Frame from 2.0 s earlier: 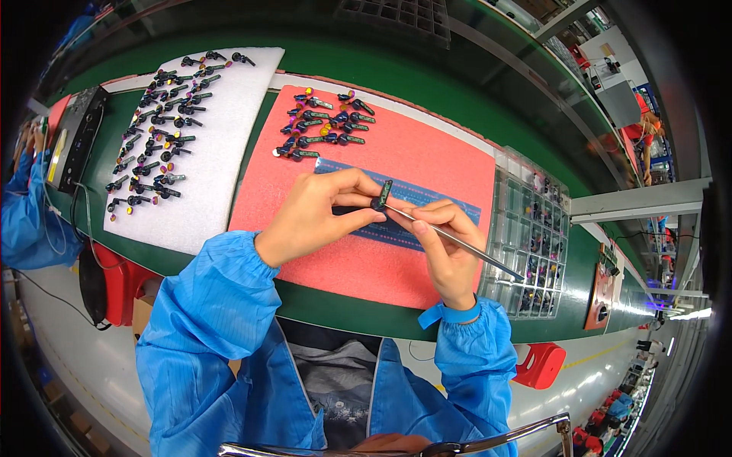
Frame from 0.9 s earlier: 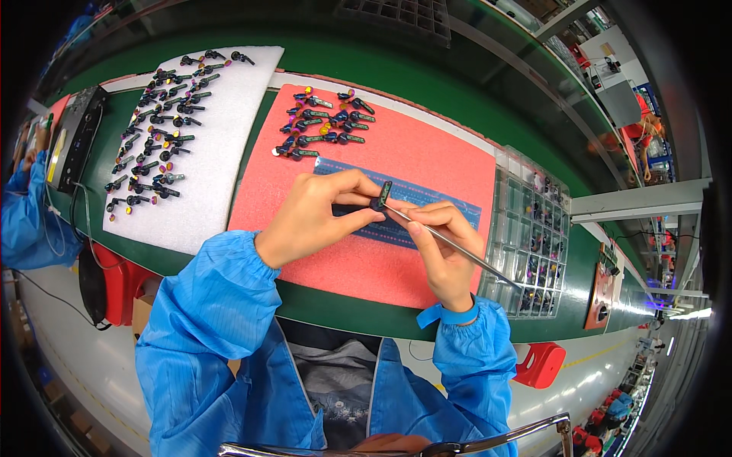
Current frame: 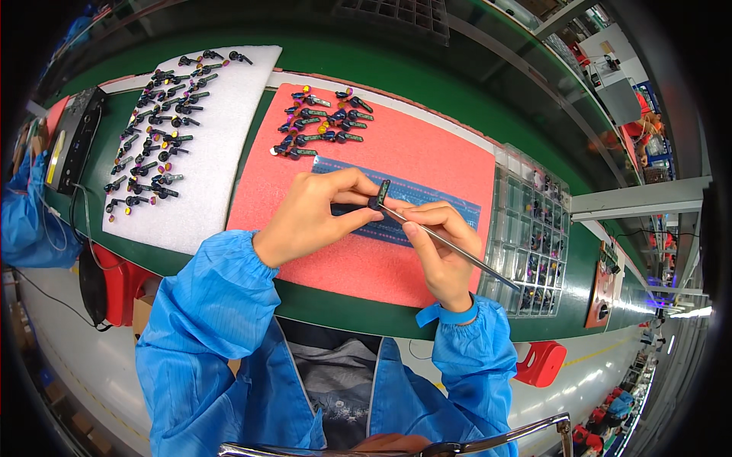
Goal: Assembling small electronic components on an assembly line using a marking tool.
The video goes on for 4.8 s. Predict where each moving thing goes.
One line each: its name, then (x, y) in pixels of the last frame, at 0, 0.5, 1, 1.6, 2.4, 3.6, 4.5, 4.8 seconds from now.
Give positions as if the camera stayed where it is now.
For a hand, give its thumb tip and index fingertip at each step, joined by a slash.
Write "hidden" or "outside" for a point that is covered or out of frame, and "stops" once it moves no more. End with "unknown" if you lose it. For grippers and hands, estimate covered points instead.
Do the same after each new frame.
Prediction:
metal tweezers: (451, 246) (450, 229) (439, 225) (437, 220) hidden (440, 216) (442, 283) (448, 265)
black earbud with exposed circuit stem: (380, 195) (373, 176) (372, 176) (360, 177) (240, 67) (234, 69) stops
black earbud with exposed circuit stem: (345, 137) (345, 137) (345, 137) (345, 137) (345, 137) (354, 133) (359, 163) (363, 182)
left hand: (374, 217)/(372, 196) (366, 195)/(372, 171) (362, 193)/(371, 171) (362, 189)/(376, 160) (236, 71)/(241, 63) (351, 135)/(351, 129) (363, 167)/(360, 160) (370, 193)/(374, 175)
right hand: (405, 226)/(407, 219) (398, 224)/(398, 221) (390, 222)/(388, 223) (393, 224)/(389, 224) unknown

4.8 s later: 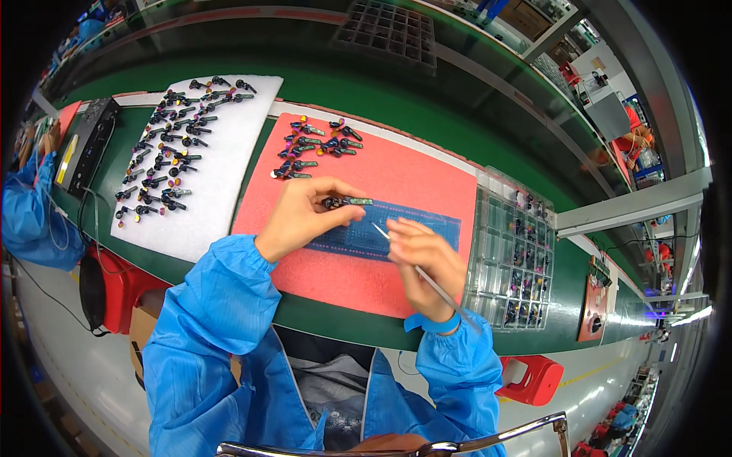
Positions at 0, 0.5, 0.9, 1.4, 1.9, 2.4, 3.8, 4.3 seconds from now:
metal tweezers: (424, 275) (450, 251) (446, 251) (446, 254) (444, 255) (447, 254) (419, 243) (425, 237)
black earbud with exposed circuit stem: (349, 202) (360, 216) (358, 216) (359, 216) (359, 216) (359, 216) (360, 206) (361, 205)
left hand: (356, 213)/(360, 197) (361, 230)/(364, 210) (362, 229)/(364, 209) (360, 231)/(364, 211) (359, 230)/(363, 212) (361, 226)/(365, 208) (355, 219)/(360, 203) (354, 219)/(356, 203)
right hand: (389, 252)/(391, 252) (409, 233)/(409, 230) (407, 232)/(405, 230) (402, 235)/(402, 231) (401, 234)/(402, 229) (404, 232)/(406, 228) (370, 244)/(371, 244) (381, 236)/(378, 237)

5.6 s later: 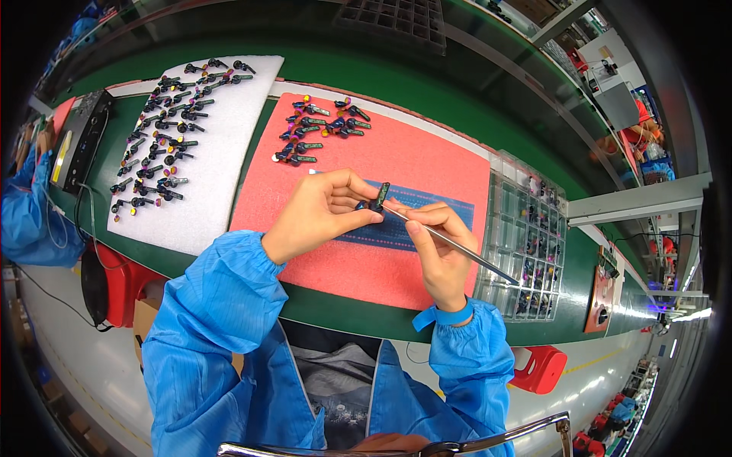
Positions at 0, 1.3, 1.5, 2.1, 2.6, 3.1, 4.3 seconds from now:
metal tweezers: (450, 242) (460, 242) (456, 242) (455, 242) (459, 239) (451, 245) (446, 204)
black earbud with exposed circuit stem: (379, 199) (381, 200) (383, 207) (383, 208) (383, 204) (381, 201) (321, 146)
left hand: (375, 217)/(374, 199) (375, 221)/(374, 202) (376, 226)/(377, 208) (374, 227)/(377, 209) (375, 222)/(377, 204) (374, 220)/(375, 202) (319, 156)/(319, 139)
right hand: (409, 225)/(407, 220) (422, 220)/(424, 215) (419, 220)/(421, 217) (416, 220)/(417, 214) (419, 220)/(419, 217) (410, 227)/(409, 224) (398, 194)/(401, 188)

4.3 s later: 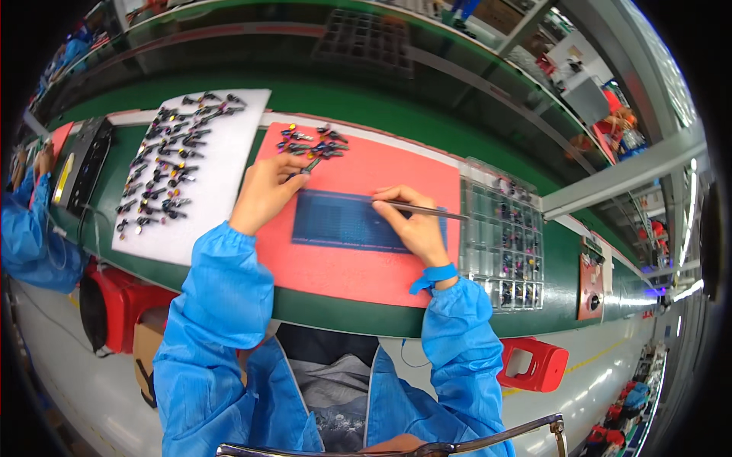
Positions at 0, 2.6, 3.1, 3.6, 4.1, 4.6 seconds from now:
metal tweezers: (420, 210) (374, 197) (383, 207) (415, 223) (427, 226) (429, 223)
black earbud with exposed circuit stem: (307, 169) hidden (277, 167) (314, 179) (325, 184) (338, 196)
blue film sheet of small stickers: (368, 223) (368, 223) (368, 223) (368, 223) (368, 223) (393, 245)
right hand: (376, 205)/(379, 200) (354, 206)/(358, 208) (359, 211)/(366, 212) (376, 211)/(379, 212) (383, 214)/(384, 214) (390, 212)/(391, 211)

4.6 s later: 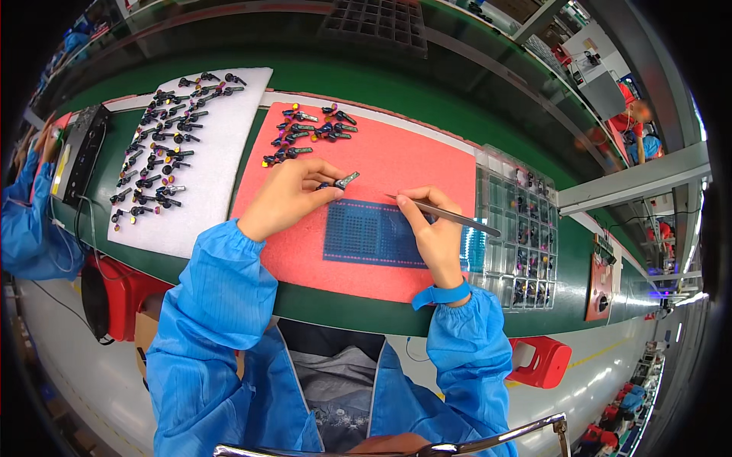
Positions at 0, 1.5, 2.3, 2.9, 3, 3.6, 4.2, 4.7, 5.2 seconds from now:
metal tweezers: (444, 214) (413, 203) (413, 204) (412, 200) (416, 201) (414, 196) (410, 195) (410, 196) (417, 200)
black earbud with exposed circuit stem: (344, 181) (343, 178) (343, 181) (334, 173) (317, 156) (227, 95) (223, 98) stops
black earbud with exposed circuit stem: (276, 160) (276, 160) (276, 160) (276, 160) (276, 160) (276, 160) (276, 160) (289, 163) (302, 158)
left hand: (337, 194)/(341, 180) (344, 192)/(347, 177) (336, 192)/(344, 178) (330, 178)/(339, 164) (313, 160)/(322, 145) (228, 103)/(230, 93) (256, 115)/(259, 100) (285, 162)/(286, 157) (308, 161)/(300, 154)
right hand: (401, 199)/(402, 199) (365, 202)/(365, 203) (366, 202)/(366, 203) (369, 199)/(365, 199) (371, 198)/(367, 198) (367, 195)/(364, 195) (369, 195)/(366, 195) (367, 197)/(364, 195) (374, 194)/(370, 194)

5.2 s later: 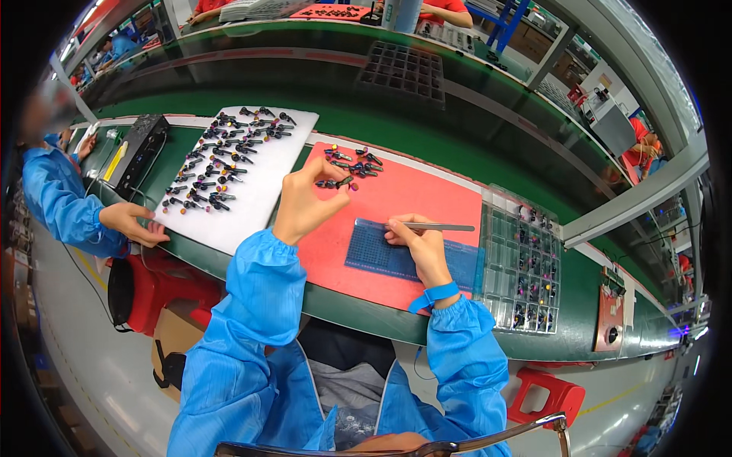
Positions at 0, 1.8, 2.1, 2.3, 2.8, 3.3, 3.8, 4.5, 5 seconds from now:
metal tweezers: (428, 227) (441, 241) (441, 241) (441, 242) (442, 243) (440, 243) (422, 229) stops
black earbud with exposed circuit stem: (339, 184) (373, 221) (372, 221) (372, 222) (372, 222) (372, 221) (354, 201) (361, 207) (359, 201)
left hand: (342, 189)/(337, 183) (372, 229)/(375, 214) (372, 228)/(375, 214) unknown
right hand: (393, 221)/(390, 221) (406, 230)/(404, 225) (405, 230)/(404, 224) (406, 230)/(404, 225) (406, 230)/(404, 225) (405, 229)/(404, 223) (384, 225)/(384, 227) (382, 231)/(383, 232) (392, 224)/(389, 224)

